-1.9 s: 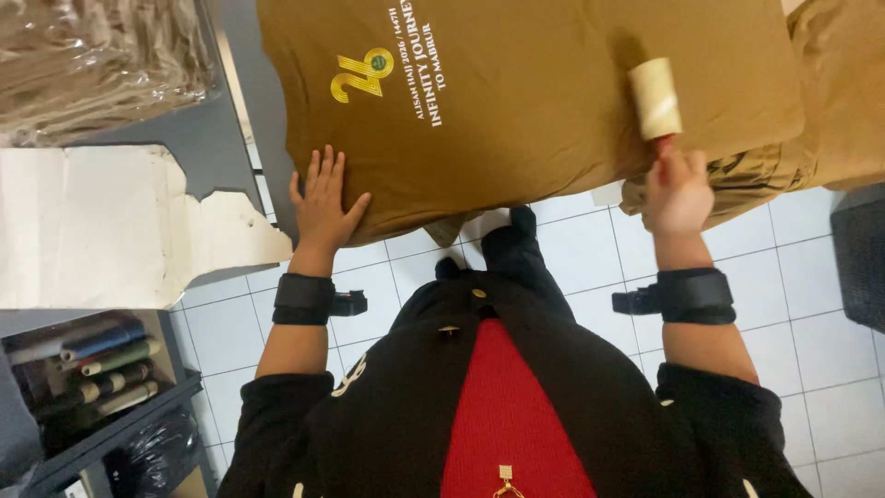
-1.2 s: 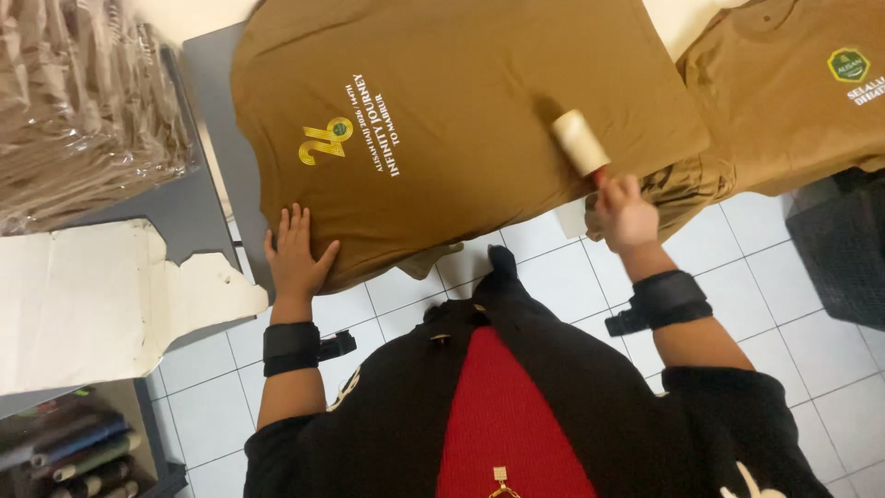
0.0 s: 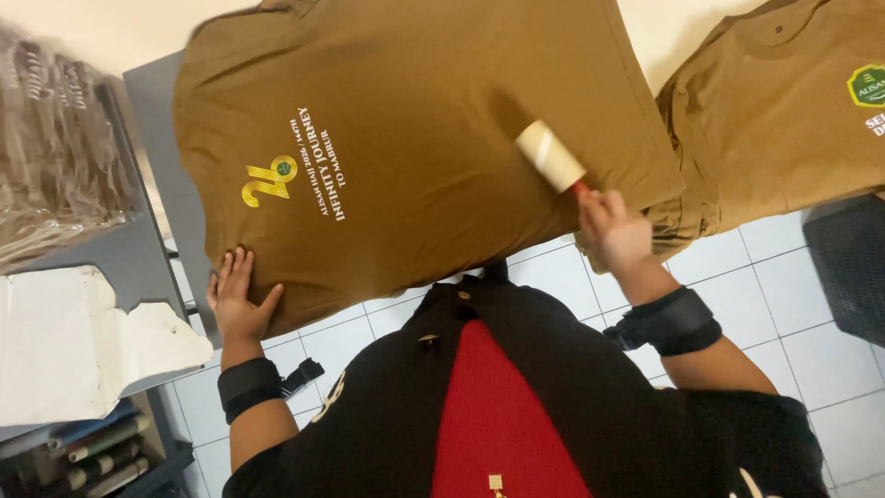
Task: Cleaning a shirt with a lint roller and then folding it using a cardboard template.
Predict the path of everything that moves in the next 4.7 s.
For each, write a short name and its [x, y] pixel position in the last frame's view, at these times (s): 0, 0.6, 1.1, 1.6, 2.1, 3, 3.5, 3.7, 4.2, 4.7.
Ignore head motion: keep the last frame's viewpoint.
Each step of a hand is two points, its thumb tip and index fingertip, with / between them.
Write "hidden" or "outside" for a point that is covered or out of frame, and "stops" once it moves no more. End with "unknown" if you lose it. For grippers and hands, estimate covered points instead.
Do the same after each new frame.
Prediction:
lint roller with red handle: [566, 173] [585, 150] [440, 210] [351, 248] [385, 165] [256, 208] [286, 121] [308, 159] [512, 38] outside
left hand: [283, 289]/[251, 253] [286, 273]/[254, 240] [293, 262]/[260, 225] [281, 255]/[249, 219] [287, 258]/[243, 222] [264, 245]/[232, 220] [259, 249]/[234, 225] [252, 253]/[228, 230] [257, 260]/[238, 236] [272, 271]/[251, 244]
right hand: [584, 209]/[583, 194] [597, 188]/[602, 177] [479, 229]/[472, 217] [402, 259]/[388, 250] [404, 193]/[401, 177] [315, 202]/[292, 189] [335, 153]/[315, 134] [370, 179]/[354, 167] [539, 90]/[525, 70] [635, 13]/outside

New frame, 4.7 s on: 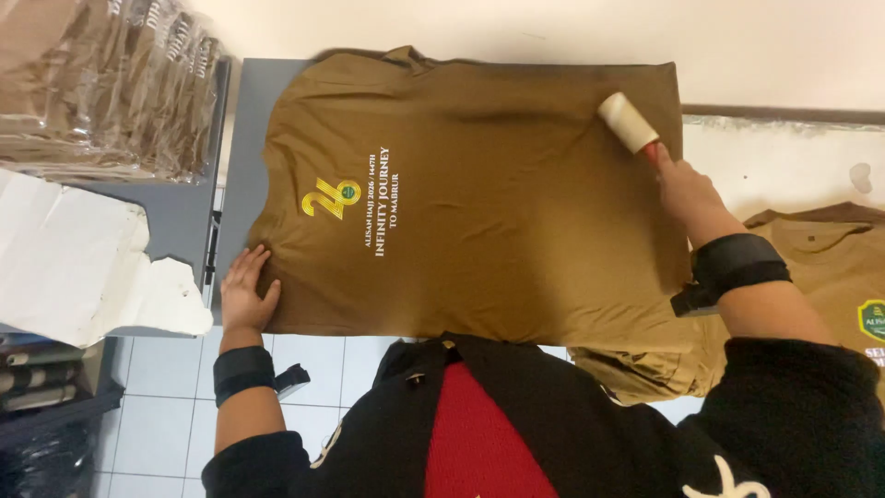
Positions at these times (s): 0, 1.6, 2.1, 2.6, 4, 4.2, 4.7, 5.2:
lint roller with red handle: [642, 138] [766, 210] hidden hidden [673, 277] stops
brown long-sleeve shirt with "26 Infinity Journey" print: [477, 201] [477, 201] [477, 201] [477, 201] [477, 201] [477, 201] [477, 201] [443, 323]
white cardboard folding template: [69, 260] [69, 260] [69, 260] [69, 260] [304, 246] [387, 212] [409, 238] [399, 258]
left hand: [276, 283]/[268, 253] [274, 293]/[260, 264] [231, 326]/[227, 299] [177, 372]/[97, 331] [270, 350]/[277, 324] [239, 335]/[239, 310] [281, 314]/[236, 289] [278, 305]/[231, 276]
right hand: [660, 179]/[661, 144] [772, 187]/[824, 141] unknown

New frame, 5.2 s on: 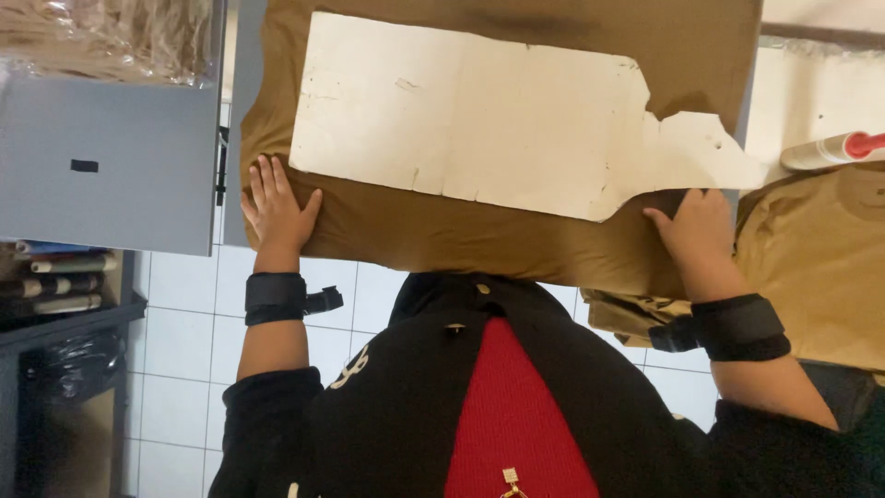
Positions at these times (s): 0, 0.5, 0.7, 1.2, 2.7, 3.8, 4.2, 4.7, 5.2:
brown long-sleeve shirt with "26 Infinity Journey" print: [491, 221] [497, 221] [495, 216] [516, 204] [516, 204] [484, 172] [484, 197] [520, 153] [529, 153]
left hand: [318, 190]/[268, 154] [330, 220]/[299, 166] [341, 224]/[331, 171] [350, 204]/[335, 157] [313, 188]/[296, 170] [354, 306]/[354, 309] [216, 249]/[230, 231] outside [403, 229]/[403, 202]
right hand: [644, 214]/[685, 188] [595, 219]/[612, 187] [602, 215]/[603, 188] [621, 204]/[628, 184] [665, 206]/[689, 178] [677, 251]/[667, 249] [751, 207]/[772, 182] [805, 131]/[809, 123] [689, 224]/[722, 195]

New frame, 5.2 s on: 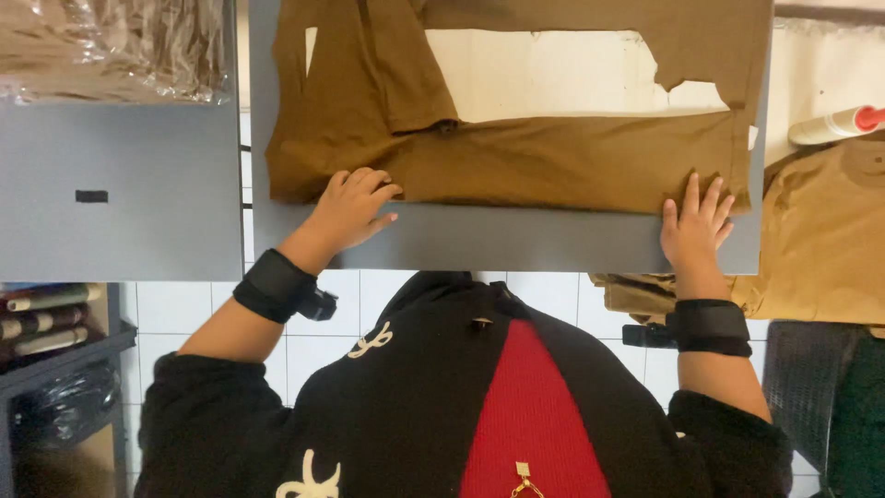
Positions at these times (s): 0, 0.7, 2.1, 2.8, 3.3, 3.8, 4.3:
brown long-sleeve shirt with "26 Infinity Journey" print: [512, 138] [524, 136] [414, 111] [502, 173] [502, 173] [446, 118] [429, 162]
left hand: [392, 215]/[391, 189] [401, 177]/[387, 142] [404, 207]/[396, 162] [381, 186]/[354, 151] [378, 195]/[343, 157] [381, 205]/[346, 167] [379, 191]/[344, 153]
right hand: [667, 202]/[696, 173] [677, 196]/[698, 164] outside [670, 211]/[691, 174] [626, 133]/[639, 103] outside outside

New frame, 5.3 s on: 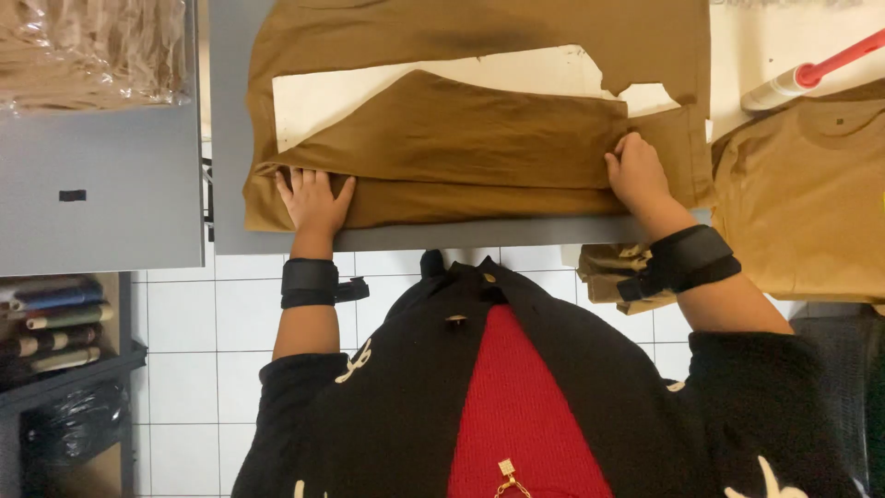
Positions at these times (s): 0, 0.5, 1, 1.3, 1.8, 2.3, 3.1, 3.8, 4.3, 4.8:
brown long-sleeve shirt with "26 Infinity Journey" print: [477, 125] [472, 136] [472, 136] [459, 111] [459, 113] [396, 87] [464, 135] [469, 122] [481, 148] [490, 129]
left hand: [354, 181]/[321, 162] [354, 191]/[320, 169] [285, 184]/[281, 170] [344, 179]/[334, 136] [364, 176]/[359, 132] [354, 175]/[349, 134] [363, 184]/[358, 142] [334, 166]/[322, 151] [235, 64]/[199, 46] [230, 196]/[174, 159]
right hand: [606, 158]/[622, 152] [645, 197]/[666, 167] [644, 143]/[664, 127] outside outside outside [407, 45]/[418, 31] [588, 23]/outside [698, 28]/[686, 21] [685, 152]/[685, 153]

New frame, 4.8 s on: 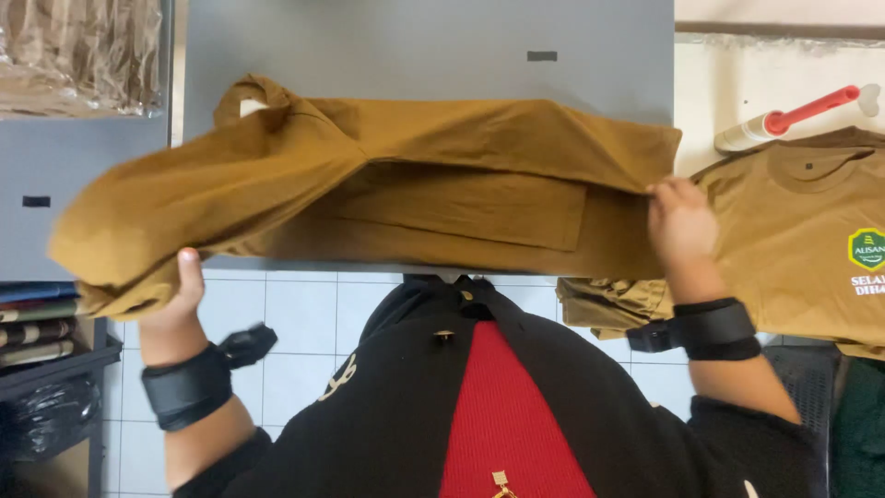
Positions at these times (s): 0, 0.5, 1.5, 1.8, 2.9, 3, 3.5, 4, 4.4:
brown long-sleeve shirt with "26 Infinity Journey" print: [449, 180] [447, 195] [449, 183] [429, 179] [426, 214] [423, 216] [427, 203] [435, 189] [433, 186]
left hand: [191, 252]/[133, 221] [201, 256]/[161, 235] [349, 361]/[332, 345] [274, 299]/[262, 287] [213, 137]/[212, 127] [185, 117]/[179, 121] [281, 228]/[252, 224] [242, 224]/[228, 212] [271, 259]/[254, 252]
right hand: [655, 197]/[656, 198] [616, 224]/[631, 204] [530, 220]/[543, 183] [524, 215]/[538, 177] [542, 247]/[552, 212] [545, 247]/[556, 211] [536, 229]/[551, 195] [539, 214]/[553, 183] [541, 217]/[565, 184]

